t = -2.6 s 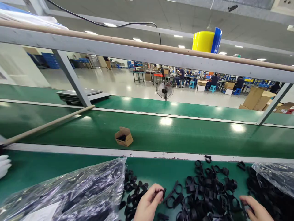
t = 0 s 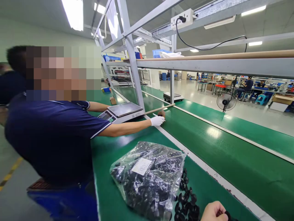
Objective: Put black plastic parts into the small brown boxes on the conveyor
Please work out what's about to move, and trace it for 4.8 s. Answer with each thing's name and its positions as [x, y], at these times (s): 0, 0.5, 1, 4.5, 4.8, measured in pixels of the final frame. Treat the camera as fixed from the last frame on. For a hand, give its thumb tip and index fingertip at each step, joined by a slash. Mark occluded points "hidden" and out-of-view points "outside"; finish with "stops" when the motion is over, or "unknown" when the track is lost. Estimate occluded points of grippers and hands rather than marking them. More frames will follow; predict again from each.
small black plastic clip: [228, 216] [228, 213] [227, 211] hidden outside
left hand: [232, 219]/[224, 216] [232, 219]/[225, 219] [232, 212]/[222, 212] unknown

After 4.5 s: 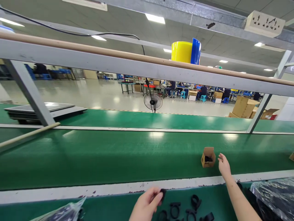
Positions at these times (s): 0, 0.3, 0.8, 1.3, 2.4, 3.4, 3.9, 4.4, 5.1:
clear bag of black plastic parts: [62, 213] [62, 213] [62, 213] [62, 213] hidden outside stops
black plastic ring clamp: hidden hidden hidden hidden hidden hidden hidden [196, 197] [206, 187]
right hand: [220, 159]/[218, 154] [216, 167]/[216, 164] [216, 168]/[215, 164] [177, 197]/[175, 190] outside [185, 194]/[186, 189] [199, 199]/[197, 197] [196, 199]/[193, 193] [204, 185]/[203, 183]

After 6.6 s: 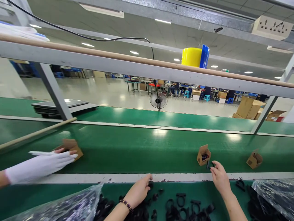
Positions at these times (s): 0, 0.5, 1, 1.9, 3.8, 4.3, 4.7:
black plastic ring clamp: [210, 165] [193, 156] [183, 157] hidden hidden hidden hidden
small black plastic clip: [150, 185] [149, 188] [151, 181] [157, 166] hidden hidden hidden
black plastic ring clamp: hidden hidden hidden hidden [203, 174] [174, 161] [164, 163]
small black plastic clip: hidden hidden hidden hidden [161, 191] [156, 180] [159, 169]
left hand: [146, 188]/[151, 184] [145, 190]/[144, 192] [147, 181]/[144, 186] [155, 167]/[153, 171] [160, 195]/[160, 196] [153, 181]/[154, 185] [157, 170]/[158, 173]
right hand: [212, 170]/[209, 169] [197, 157]/[194, 158] [185, 159]/[184, 161] [167, 168]/[162, 160] [203, 174]/[201, 177] [178, 164]/[175, 166] [167, 170]/[164, 168]

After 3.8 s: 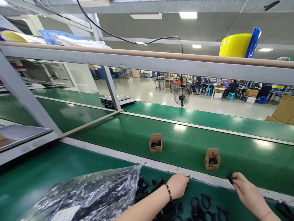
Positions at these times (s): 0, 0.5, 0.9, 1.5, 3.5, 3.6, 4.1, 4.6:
black plastic ring clamp: [231, 179] [199, 157] [189, 156] hidden hidden hidden hidden hidden
small black plastic clip: [187, 183] [183, 172] [185, 162] hidden hidden hidden hidden hidden
black plastic ring clamp: hidden hidden hidden hidden [220, 190] [218, 189] [228, 179] [237, 161]
left hand: [186, 186]/[186, 187] [181, 172]/[182, 176] [184, 162]/[185, 165] [183, 150]/[183, 153] [179, 197]/[180, 201] [179, 196]/[180, 199] [179, 191]/[182, 192] [176, 192]/[181, 189]
right hand: [232, 179]/[229, 181] [203, 161]/[200, 163] [192, 164]/[189, 161] [211, 167]/[205, 163] [221, 196]/[219, 198] [221, 195]/[220, 199] [234, 184]/[229, 184] [242, 165]/[236, 163]

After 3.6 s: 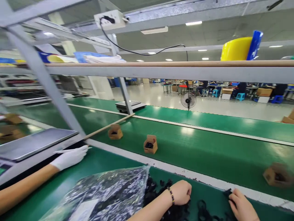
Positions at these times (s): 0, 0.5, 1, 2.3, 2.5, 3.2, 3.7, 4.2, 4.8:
black plastic ring clamp: [228, 194] [238, 184] [248, 165] hidden hidden hidden hidden hidden hidden
small black plastic clip: hidden [188, 188] [187, 186] [217, 156] hidden hidden hidden hidden hidden
black plastic ring clamp: hidden hidden hidden hidden hidden [235, 208] [237, 202] [239, 197] [241, 167]
left hand: [187, 197]/[188, 201] [187, 192]/[190, 194] [184, 193]/[189, 190] [217, 154]/[218, 152] [202, 168]/[205, 169] [187, 205]/[187, 210] [181, 206]/[182, 209] [180, 204]/[184, 205] [183, 192]/[189, 195]
right hand: [231, 200]/[230, 204] [245, 189]/[240, 189] [254, 169]/[247, 168] [243, 183]/[239, 178] [235, 190]/[234, 193] [241, 209]/[238, 208] [242, 206]/[238, 203] [238, 196]/[238, 197] [247, 171]/[243, 172]

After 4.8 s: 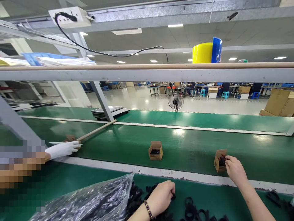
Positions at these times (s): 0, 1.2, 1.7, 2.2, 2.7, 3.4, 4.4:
small black plastic clip: [173, 196] [192, 161] [188, 155] hidden hidden hidden hidden
left hand: [167, 196]/[173, 197] [190, 164]/[191, 163] [187, 154]/[189, 153] [178, 170]/[179, 164] [151, 161]/[159, 158] [158, 187]/[159, 184] [154, 189]/[157, 189]
right hand: [227, 163]/[225, 165] [199, 166]/[195, 164] [218, 172]/[214, 169] [216, 174]/[213, 172] stops

